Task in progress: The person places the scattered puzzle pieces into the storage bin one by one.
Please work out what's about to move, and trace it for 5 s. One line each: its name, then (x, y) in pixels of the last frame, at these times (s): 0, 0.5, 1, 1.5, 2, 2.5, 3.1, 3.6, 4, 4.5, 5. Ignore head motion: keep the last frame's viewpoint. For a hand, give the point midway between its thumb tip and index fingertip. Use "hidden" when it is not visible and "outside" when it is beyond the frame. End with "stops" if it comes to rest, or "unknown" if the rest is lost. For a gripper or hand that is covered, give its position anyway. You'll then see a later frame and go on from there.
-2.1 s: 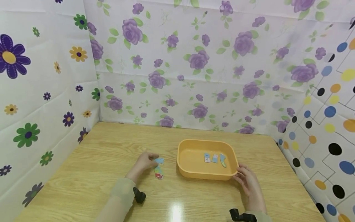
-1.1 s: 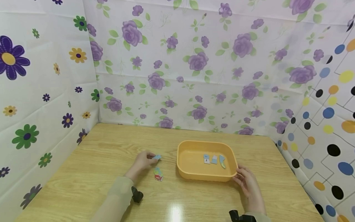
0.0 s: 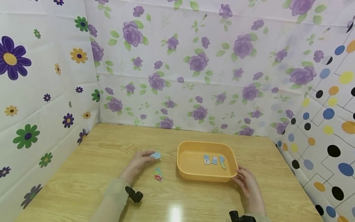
light blue puzzle piece: (156, 155) (158, 154) (165, 147) (179, 143) (192, 144) (199, 153) (198, 158) stops
left hand: (154, 154) (154, 151) (161, 143) (174, 141) (188, 142) (194, 150) (193, 154) (193, 152) (193, 150) (185, 141) (164, 147)

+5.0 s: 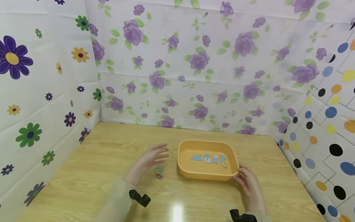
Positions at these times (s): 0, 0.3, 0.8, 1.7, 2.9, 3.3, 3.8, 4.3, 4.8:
red and green puzzle piece: (159, 173) (159, 173) (159, 173) (159, 172) (159, 167) (158, 165) (163, 158) (178, 150) (197, 150)
left hand: (164, 146) (156, 153) (157, 163) (158, 170) (159, 165) (157, 161) (161, 153) (174, 146) (193, 145)

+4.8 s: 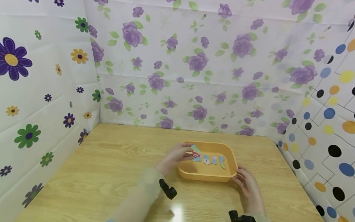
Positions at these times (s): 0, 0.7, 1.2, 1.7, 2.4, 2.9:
red and green puzzle piece: (196, 151) (218, 162) (219, 168) (218, 170) (215, 171) (215, 171)
left hand: (192, 146) (213, 157) (215, 164) (214, 165) (212, 163) (206, 158)

